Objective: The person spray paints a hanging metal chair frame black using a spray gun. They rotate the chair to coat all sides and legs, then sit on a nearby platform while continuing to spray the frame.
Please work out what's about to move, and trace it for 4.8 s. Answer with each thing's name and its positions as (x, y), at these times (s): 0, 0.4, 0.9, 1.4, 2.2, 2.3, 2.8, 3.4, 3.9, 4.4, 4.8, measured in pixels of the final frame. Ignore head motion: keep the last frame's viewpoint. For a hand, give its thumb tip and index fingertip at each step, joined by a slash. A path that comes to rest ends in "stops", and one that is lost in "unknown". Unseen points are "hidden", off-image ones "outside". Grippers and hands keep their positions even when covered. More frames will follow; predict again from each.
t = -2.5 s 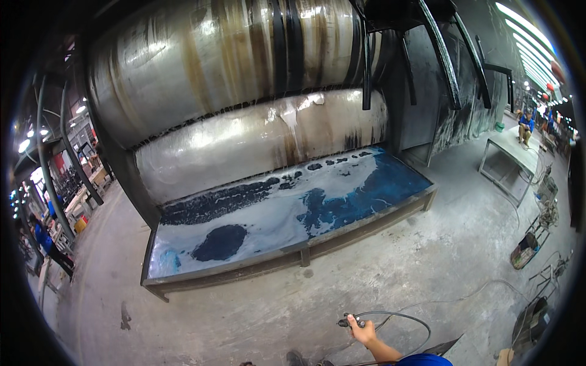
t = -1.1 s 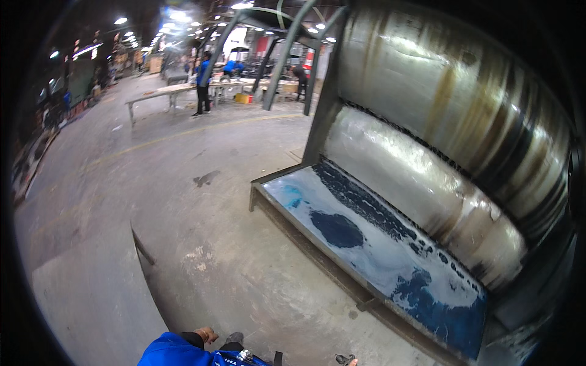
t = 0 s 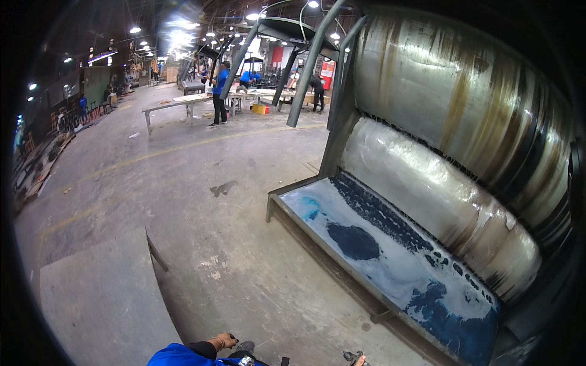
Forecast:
metal spray gun with hoses: (353, 357) (353, 360) (354, 362) (355, 365) (353, 365) (354, 365) outside (343, 346) (332, 321) (316, 283) (299, 240)
left hand: (238, 340)/(236, 344) (226, 352)/(222, 351) (233, 343)/(230, 347) (225, 350)/(226, 347) (222, 350)/(229, 346) (223, 350)/(229, 346) (242, 326)/(239, 325) (305, 176)/(304, 177) (319, 197)/(322, 193) (305, 184)/(306, 181) (304, 186)/(305, 189)
right hand: (360, 358)/(357, 363) (359, 361)/(357, 363) (361, 361)/(359, 365) (362, 364)/outside (360, 364)/outside (360, 364)/outside outside (351, 342)/(345, 343) (283, 217)/(287, 211) (253, 210)/(256, 210) (266, 206)/(271, 206)

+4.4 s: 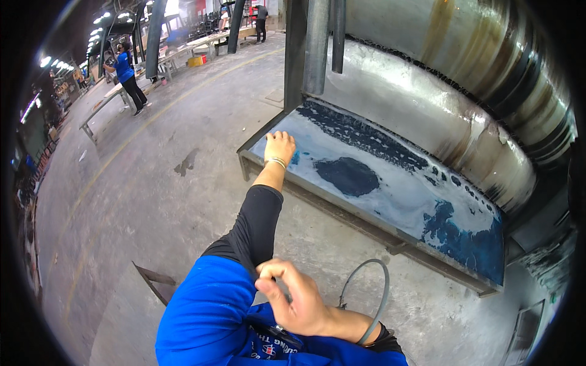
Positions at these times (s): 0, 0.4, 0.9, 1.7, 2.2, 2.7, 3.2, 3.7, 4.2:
metal spray gun with hoses: (370, 305) (347, 289) (317, 282) (295, 276) (322, 261) (381, 279) (435, 285) (434, 281) (466, 265)
dark metal chair frame: (264, 14) (264, 14) (264, 14) (264, 14) (264, 14) (264, 14) outside outside outside
left hand: (288, 144)/(286, 140) (286, 145)/(287, 148) (285, 159)/(287, 162) (295, 271)/(316, 277) (299, 246)/(318, 255) (341, 243)/(338, 224) (398, 74)/(370, 64) (269, 75)/(258, 65) (289, 59)/(253, 54)
right hand: (259, 282)/(263, 278) (268, 246)/(275, 242) (255, 268)/(257, 251) (258, 253)/(257, 248) (317, 272)/(328, 257) (376, 283)/(380, 271) (432, 287)/(427, 291) (433, 282)/(428, 286) (465, 267)/(464, 256)

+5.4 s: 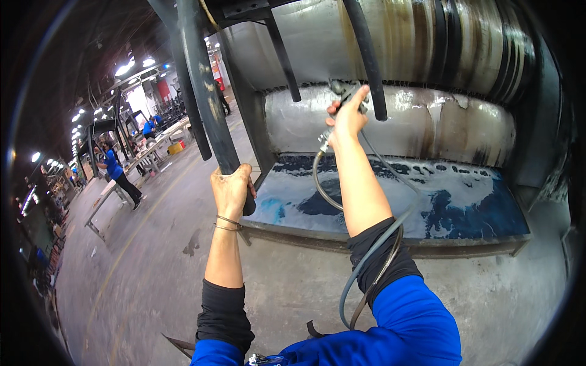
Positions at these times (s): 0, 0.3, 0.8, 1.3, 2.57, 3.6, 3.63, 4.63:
metal spray gun with hoses: (349, 96) (339, 137) (296, 143) (374, 140) (426, 121) outside outside (423, 39)
dark metal chair frame: (252, 32) (246, 35) (228, 35) (251, 26) (270, 21) (273, 25) stops
left hand: (246, 167)/(247, 177) (242, 167)/(243, 173) (263, 160)/(262, 163) (257, 155)/(255, 160) (256, 147)/(255, 151) (226, 206)/(213, 196) (228, 206)/(215, 196) (181, 268)/(164, 257)
right hand: (367, 86)/(343, 100) (351, 121)/(335, 142) (321, 130)/(294, 141) (400, 133)/(372, 141) (448, 110)/(426, 124) outside unknown

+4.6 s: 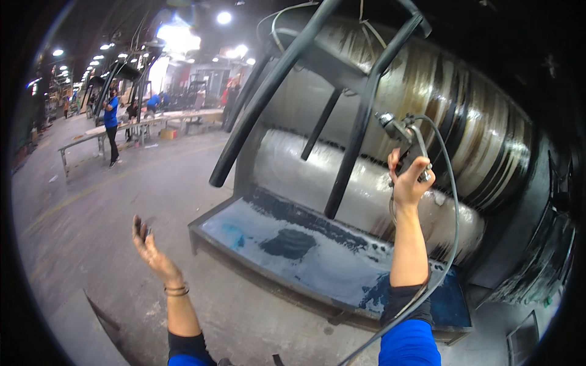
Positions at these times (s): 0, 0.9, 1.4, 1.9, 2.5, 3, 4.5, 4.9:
metal spray gun with hoses: (406, 139) (352, 39) (294, 96) (324, 267) (461, 72) (493, 91) (501, 133) (461, 173)
dark metal chair frame: (325, 82) (325, 82) (322, 85) (317, 92) (310, 74) (348, 77) (396, 99) (380, 93)
left hand: (148, 234)/(137, 217) (174, 180)/(171, 170) (206, 159)/(228, 166) (200, 172)/(232, 184) (201, 182)/(238, 190) (257, 189)/(281, 200) (294, 184)/(309, 200) (285, 189)/(299, 211)
right hand: (425, 157)/(401, 142) (350, 15)/(363, 64) (284, 93)/(308, 132) (299, 259)/(352, 260) (485, 52)/(456, 83) (507, 77)/(490, 100) (498, 144)/(507, 151) (437, 180)/(468, 184)

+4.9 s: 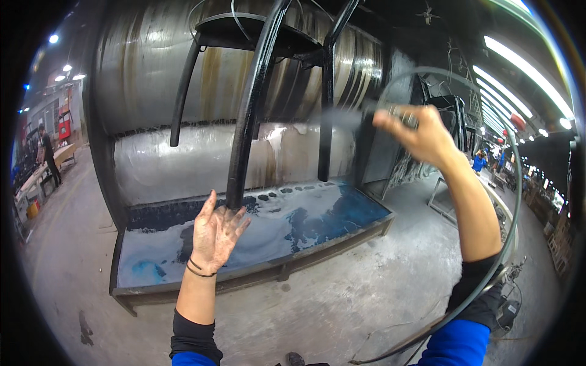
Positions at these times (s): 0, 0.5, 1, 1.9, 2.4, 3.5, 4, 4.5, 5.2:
metal spray gun with hoses: (389, 113) outside outside outside (347, 25) (369, 172) (287, 164) (322, 129) (377, 123)
dark metal chair frame: (261, 55) (244, 40) (243, 40) (245, 42) (241, 34) (274, 61) (381, 120) (392, 111) (357, 82)
left hand: (207, 192)/(237, 204) (252, 190)/(275, 222) (262, 188)/(289, 203) (124, 183)/(142, 179) (130, 182)/(154, 183) (185, 266)/(175, 230) (246, 235)/(265, 212) (272, 224)/(287, 205) (194, 211)/(253, 198)
right hand: (380, 125)/(389, 119) outside (382, 4)/(395, 16) outside (332, 8)/(365, 58) (382, 191)/(361, 165) (288, 171)/(280, 157) (324, 141)/(319, 121) (376, 120)/(367, 136)

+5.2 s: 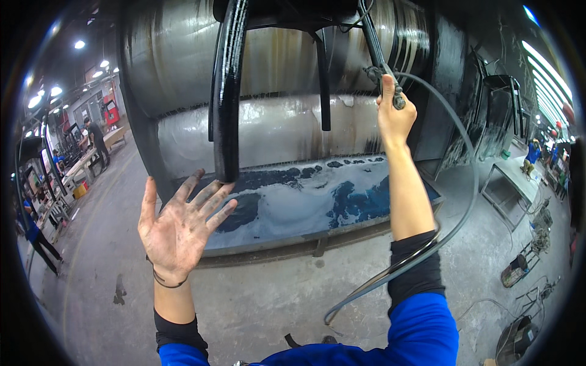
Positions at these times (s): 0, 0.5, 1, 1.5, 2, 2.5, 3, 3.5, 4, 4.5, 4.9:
metal spray gun with hoses: (385, 84) (401, 106) (456, 160) outside (517, 183) (482, 6) hidden outside (432, 83) (494, 271) (496, 87)
dark metal chair frame: (284, 27) (281, 20) (311, 25) (338, 17) (343, 29) (334, 24) (335, 15) (346, 15) (357, 19) (385, 52) (393, 34)
left hand: (147, 184)/(207, 172) (200, 165)/(252, 171) (269, 162)/(317, 163) (321, 159)/(366, 161) (362, 156)/(384, 168) (233, 162)/(258, 158) (237, 155)/(267, 159) (267, 160)/(296, 166) (279, 157)/(303, 165) (308, 161)/(332, 170) (348, 164)/(377, 178)
right hand: (380, 79)/(378, 101) (420, 96)/(391, 122) (449, 168)/(458, 146) outside (519, 202)/(518, 172) (486, 36)/(479, 6) unknown

